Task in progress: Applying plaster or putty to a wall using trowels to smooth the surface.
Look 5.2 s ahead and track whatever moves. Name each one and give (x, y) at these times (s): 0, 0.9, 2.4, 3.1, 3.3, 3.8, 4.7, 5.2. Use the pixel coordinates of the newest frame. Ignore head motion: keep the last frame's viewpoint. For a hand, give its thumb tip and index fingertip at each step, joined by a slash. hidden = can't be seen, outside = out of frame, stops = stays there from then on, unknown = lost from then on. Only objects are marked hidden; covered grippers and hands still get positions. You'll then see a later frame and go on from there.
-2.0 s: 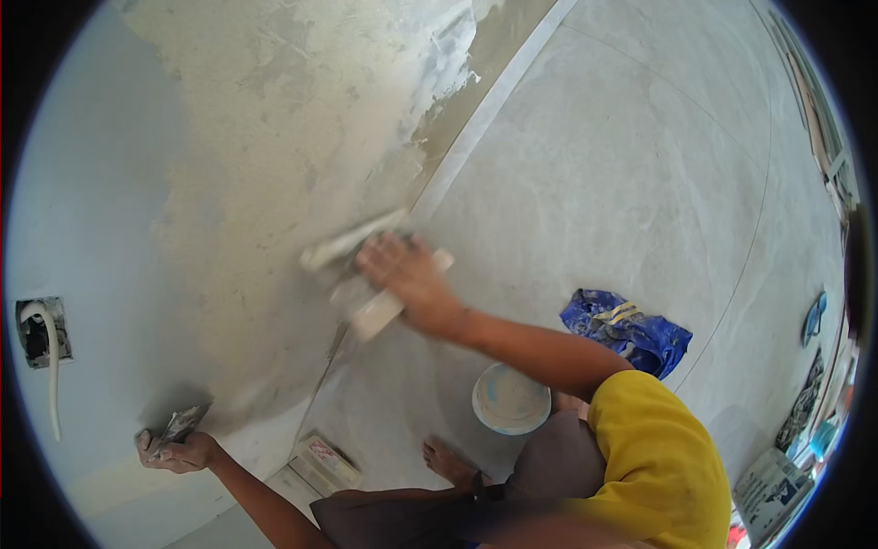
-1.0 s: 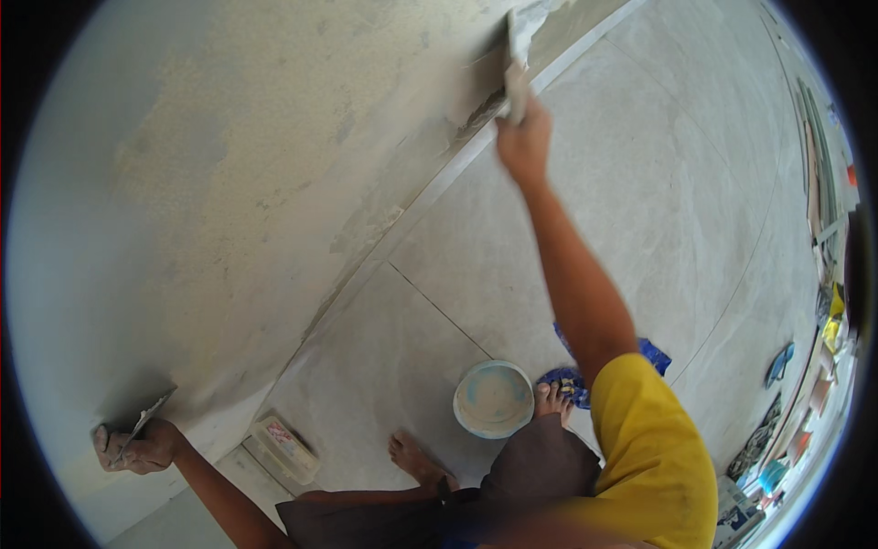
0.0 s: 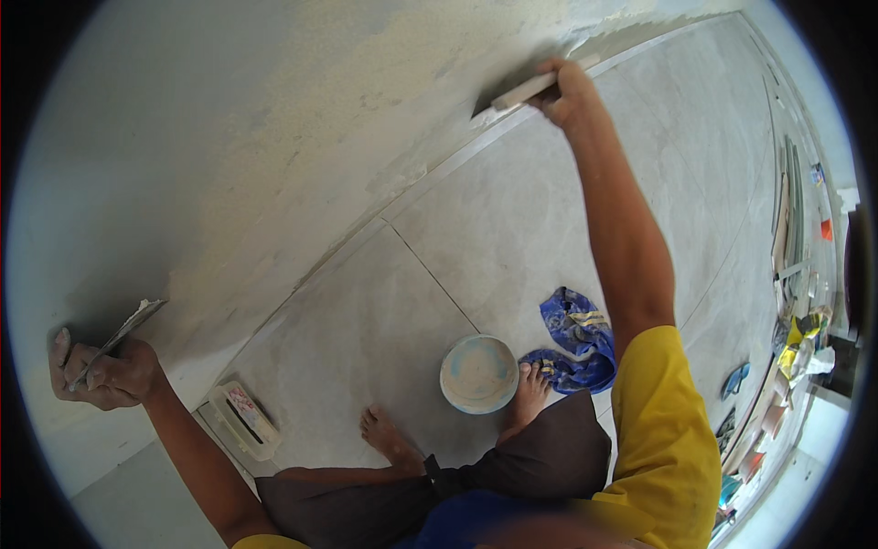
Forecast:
wide trowel with wooden handle: (524, 91) (581, 53) (464, 129) (473, 150) (495, 105) (454, 185) (490, 168) (499, 98)
small metal scraper blade: (121, 338) (119, 350) (146, 319) (123, 353) (131, 345) (125, 359) stops
left hand: (83, 377)/(93, 339) (83, 386)/(81, 344) (96, 352)/(100, 333) (91, 389)/(88, 343) (96, 381)/(93, 335) (96, 389)/(98, 359) stops
right hand: (539, 62)/(532, 61) (610, 33)/(594, 29) (471, 96)/(472, 95) (491, 137)/(488, 128) (528, 79)/(520, 74) (471, 167)/(468, 167) (505, 153)/(505, 151) (534, 68)/(527, 66)

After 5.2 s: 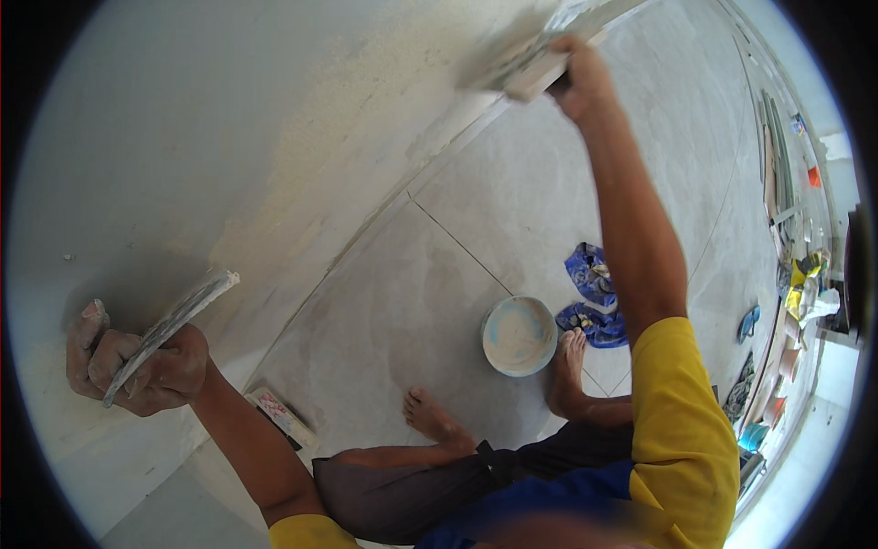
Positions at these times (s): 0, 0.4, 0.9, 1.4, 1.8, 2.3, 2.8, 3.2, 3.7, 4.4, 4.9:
wide trowel with wooden handle: (521, 67) (486, 162) (450, 85) (562, 70) (375, 207) (495, 210) (562, 222) (516, 233) (530, 36) (520, 72) (499, 159)
small metal scraper blade: (171, 327) (181, 317) (177, 307) (178, 355) (188, 347) (373, 254) (407, 234) (435, 292) (468, 381) stops
left hand: (132, 370)/(131, 332) (131, 350)/(137, 325) (122, 353)/(132, 314) (135, 387)/(140, 354) (149, 392)/(140, 347) (329, 257)/(333, 236) (383, 250)/(372, 212) (425, 315)/(419, 302) (456, 382)/(450, 378) stops
right hand: (551, 39)/(542, 39) (502, 142)/(496, 144) (478, 35)/(470, 38) (550, 77)/(554, 72) (369, 236)/(392, 193) (493, 250)/(489, 226) (559, 262)/(557, 226) (552, 215)/(522, 205) outside/(544, 2) (500, 108)/(516, 80) (508, 158)/(504, 161)

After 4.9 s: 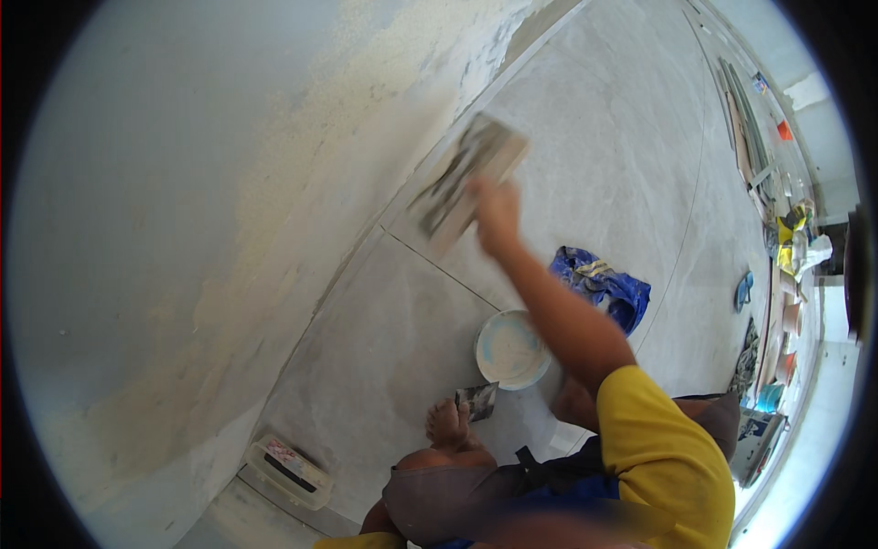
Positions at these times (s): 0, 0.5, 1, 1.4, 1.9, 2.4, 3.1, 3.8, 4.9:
wide trowel with wooden handle: (464, 181) (492, 74) (507, 113) (471, 56) (509, 264) (492, 175) (540, 39) (564, 207) (510, 31)
small metal scraper blade: (476, 402) (479, 404) (478, 403) (476, 401) (439, 309) (377, 318) (397, 333) (518, 177) (264, 206)
left hand: (464, 405)/(454, 405) (466, 407)/(453, 407) (466, 405)/(455, 404) (464, 403)/(452, 403) (423, 315)/(434, 301) (361, 330)/(358, 300) (381, 341)/(384, 315) (509, 194)/(488, 161) (242, 188)/(201, 194)
right hand: (472, 179)/(469, 182) (506, 44)/(502, 44) (521, 93)/(519, 91) (499, 22)/(490, 25) (514, 270)/(498, 245) (510, 162)/(510, 153) (569, 7)/(552, 10) (589, 186)/(562, 185) (527, 53)/(535, 22)

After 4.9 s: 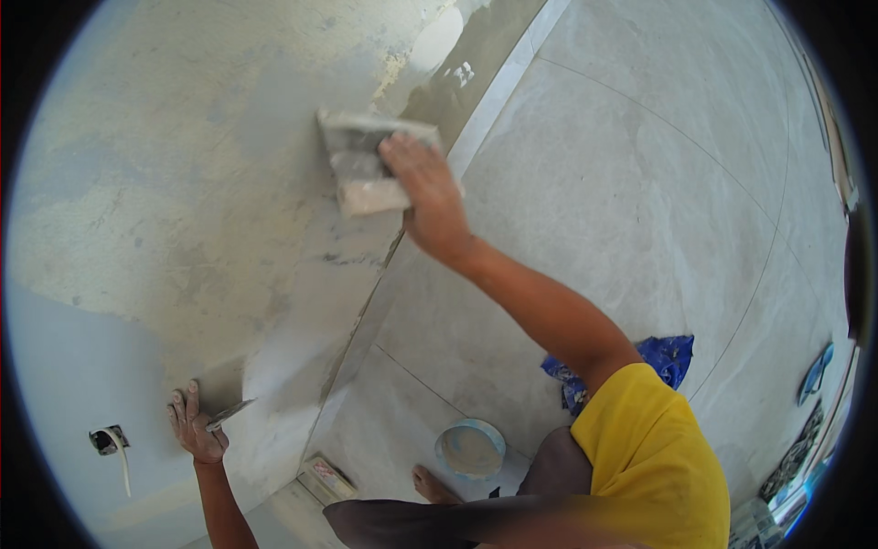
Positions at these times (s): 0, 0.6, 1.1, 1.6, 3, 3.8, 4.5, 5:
wide trowel with wooden handle: (373, 162) (343, 255) (370, 148) (408, 402) (635, 242) (585, 273) (568, 346) (560, 296)
small metal scraper blade: (229, 412) (233, 411) (233, 416) (345, 349) (577, 237) (754, 311) (659, 340) (653, 356)
small light-blue plaster bucket: (471, 449) (471, 449) (471, 449) (471, 449) (569, 319) (594, 309) stops
blue patterned cloth: (656, 361) (656, 361) (656, 361) (656, 361) (656, 361) (656, 361) (656, 361) (634, 385)
left hand: (212, 419)/(202, 413) (214, 418)/(205, 413) (211, 422)/(205, 421) (334, 370)/(346, 355) (563, 240)/(579, 226) (566, 214)/(550, 189) (558, 280)/(577, 301) (542, 225)/(574, 242)
right hand: (423, 164)/(404, 121) (377, 250)/(358, 215) (408, 173)/(391, 124) (432, 402)/(406, 374) (598, 297)/(588, 268) (754, 347)/(749, 329) (658, 355)/(668, 349) (657, 364)/(668, 347)

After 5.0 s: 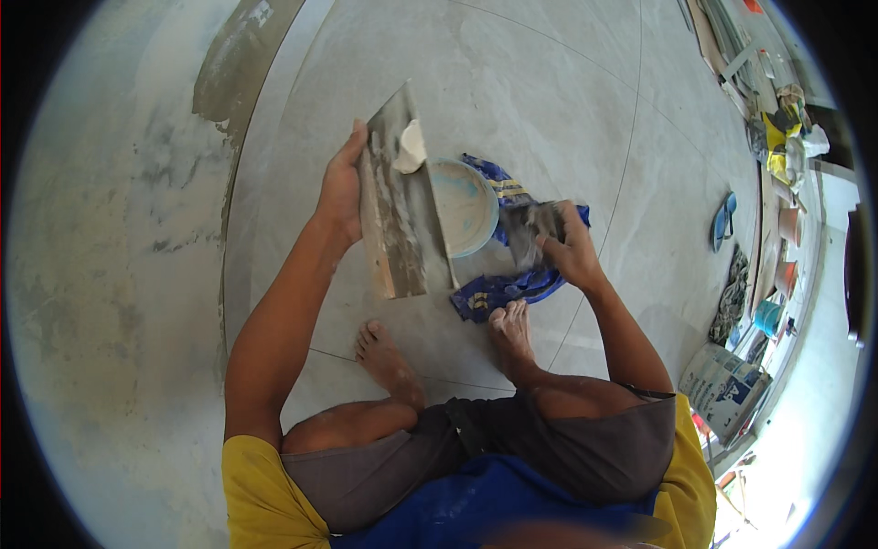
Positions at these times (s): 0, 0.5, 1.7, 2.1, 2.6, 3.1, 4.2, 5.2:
wide trowel with wooden handle: (405, 199) (412, 217) (490, 234) (478, 232) (477, 235) (480, 218) (449, 210) (473, 242)
small metal scraper blade: (535, 233) (608, 245) (531, 245) (510, 241) (500, 284) (561, 235) (525, 225) (503, 239)
small light-blue plaster bucket: (453, 207) (453, 207) (529, 254) (527, 257) (525, 255) stops
blue patterned cloth: (527, 272) (617, 285) (633, 258) stops
left hand: (361, 130)/(403, 140) (380, 160)/(413, 166) (531, 174)/(530, 202) (512, 176)/(505, 196) (507, 181)/(503, 201) (453, 152)/(482, 173) (422, 156)/(448, 166) (482, 183)/(505, 202)
right hand: (542, 240)/(548, 220) (613, 248)/(619, 226) (534, 248)/(547, 238) (515, 255)/(512, 234) (517, 284)/(517, 285) (583, 248)/(567, 237) (560, 228)/(554, 220) (517, 249)/(511, 236)

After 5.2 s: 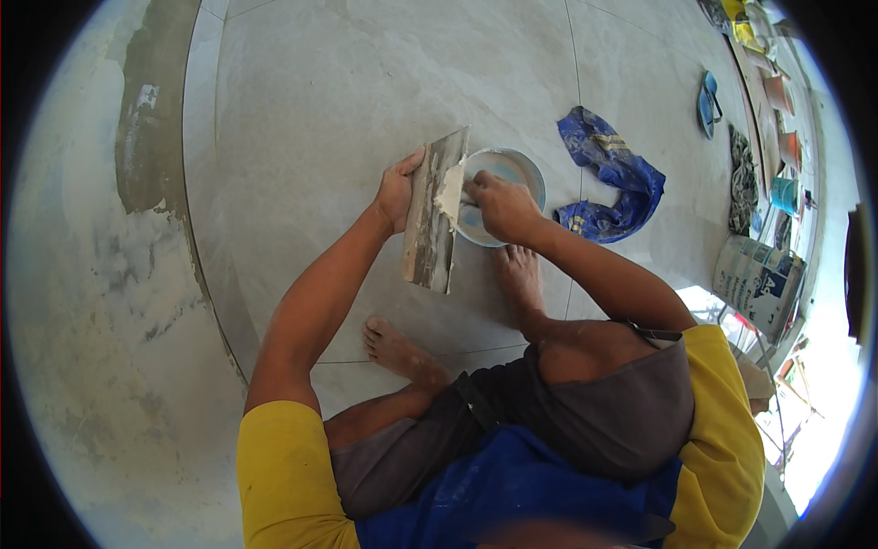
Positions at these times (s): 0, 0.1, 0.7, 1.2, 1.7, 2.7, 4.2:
wide trowel with wooden handle: (436, 210) (436, 208) (424, 203) (334, 156) (323, 258) (392, 318) (393, 318)
small metal scraper blade: (469, 195) (470, 210) (516, 171) (524, 147) (316, 96) outside (142, 225)
left hand: (424, 147)/(456, 157) (424, 147)/(456, 153) (377, 156)/(418, 159) (282, 176)/(283, 158) (313, 269)/(292, 252) (370, 301)/(362, 299) (370, 298)/(364, 296)
right hand: (487, 200)/(477, 189) (486, 211)/(476, 205) (520, 196)/(499, 166) (529, 150)/(517, 135) (336, 69)/(301, 80) outside (175, 211)/(132, 190)

